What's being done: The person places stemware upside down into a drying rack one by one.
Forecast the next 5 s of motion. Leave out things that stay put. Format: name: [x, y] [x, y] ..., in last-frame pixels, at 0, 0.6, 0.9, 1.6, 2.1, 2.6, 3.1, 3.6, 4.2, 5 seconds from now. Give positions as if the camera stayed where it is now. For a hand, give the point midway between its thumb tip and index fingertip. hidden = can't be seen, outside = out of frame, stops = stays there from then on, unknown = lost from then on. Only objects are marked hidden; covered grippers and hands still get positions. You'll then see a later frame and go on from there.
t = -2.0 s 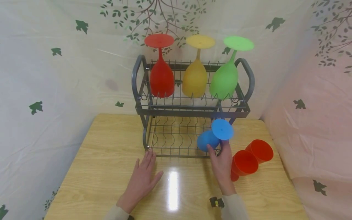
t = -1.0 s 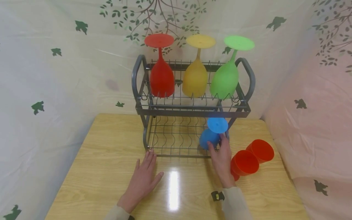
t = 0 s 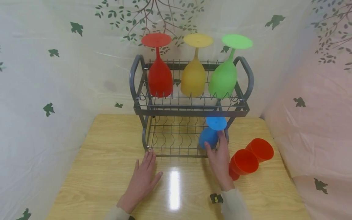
red plastic wine glass: [242, 164] [242, 164] [242, 164] [242, 164] [242, 164] [242, 164] [242, 164] [242, 164] [239, 163] [224, 164]
right hand: [212, 134] [213, 142] [216, 145] [240, 153] [253, 160] [257, 168] [255, 171] [250, 167] [247, 165] [232, 163]

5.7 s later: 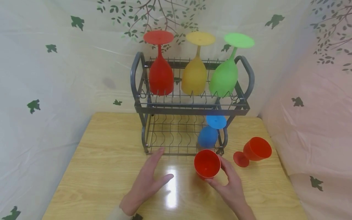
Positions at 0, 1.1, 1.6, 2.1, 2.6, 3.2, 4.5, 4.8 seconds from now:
red plastic wine glass: [207, 164] [193, 168] [191, 170] [190, 170] [189, 170] [190, 169] [183, 161] [181, 160]
left hand: [169, 162] [182, 171] [186, 172] [185, 172] [186, 171] [182, 174] [165, 164] [163, 162]
right hand: [210, 165] [197, 170] [194, 171] [192, 171] [190, 172] [203, 167] [216, 155] [215, 156]

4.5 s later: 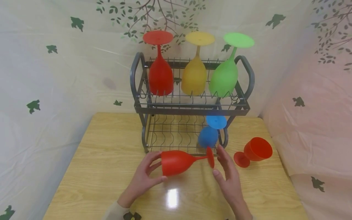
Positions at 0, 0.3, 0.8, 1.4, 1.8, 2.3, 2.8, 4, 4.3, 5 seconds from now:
red plastic wine glass: [183, 162] [181, 160] [182, 157] [184, 154] [185, 153] [186, 151] [184, 150] [188, 146] [189, 144] [191, 138]
left hand: [165, 165] [163, 163] [164, 160] [167, 158] [168, 157] [169, 157] [169, 157] [157, 156] [157, 157] [158, 161]
right hand: [216, 156] [215, 156] [206, 159] [195, 160] [192, 158] [191, 153] [188, 151] [191, 146] [192, 144] [191, 139]

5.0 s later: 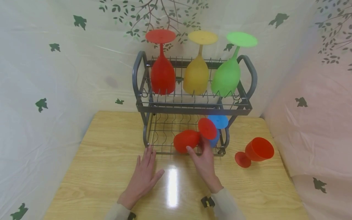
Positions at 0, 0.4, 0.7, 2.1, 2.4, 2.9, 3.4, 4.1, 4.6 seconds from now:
right hand: [193, 138] [193, 139] [194, 138] [190, 135] [191, 137] [202, 143] [223, 144] [250, 144] [263, 146]

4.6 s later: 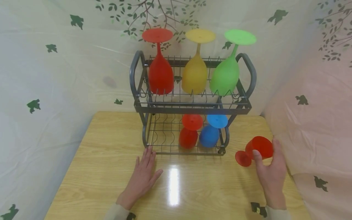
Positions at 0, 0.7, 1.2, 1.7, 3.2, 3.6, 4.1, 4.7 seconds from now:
red plastic wine glass: [255, 150] [255, 150] [256, 150] [257, 151] [231, 156] [221, 158] [209, 160] [200, 164]
right hand: [263, 145] [267, 149] [263, 150] [264, 150] [237, 154] [225, 156] [212, 158] [201, 163]

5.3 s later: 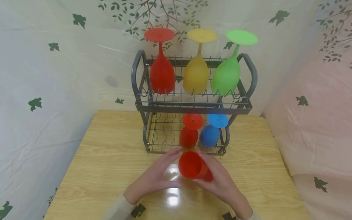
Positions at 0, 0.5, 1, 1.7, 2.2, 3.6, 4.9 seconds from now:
red plastic wine glass: [194, 166] [191, 169] [189, 170] [190, 169] [190, 166] [188, 157] [192, 153]
left hand: [183, 169] [185, 171] [186, 171] [184, 169] [179, 169] [168, 159] [173, 155]
right hand: [195, 166] [192, 169] [190, 170] [196, 166] [212, 161] [219, 157] [196, 163]

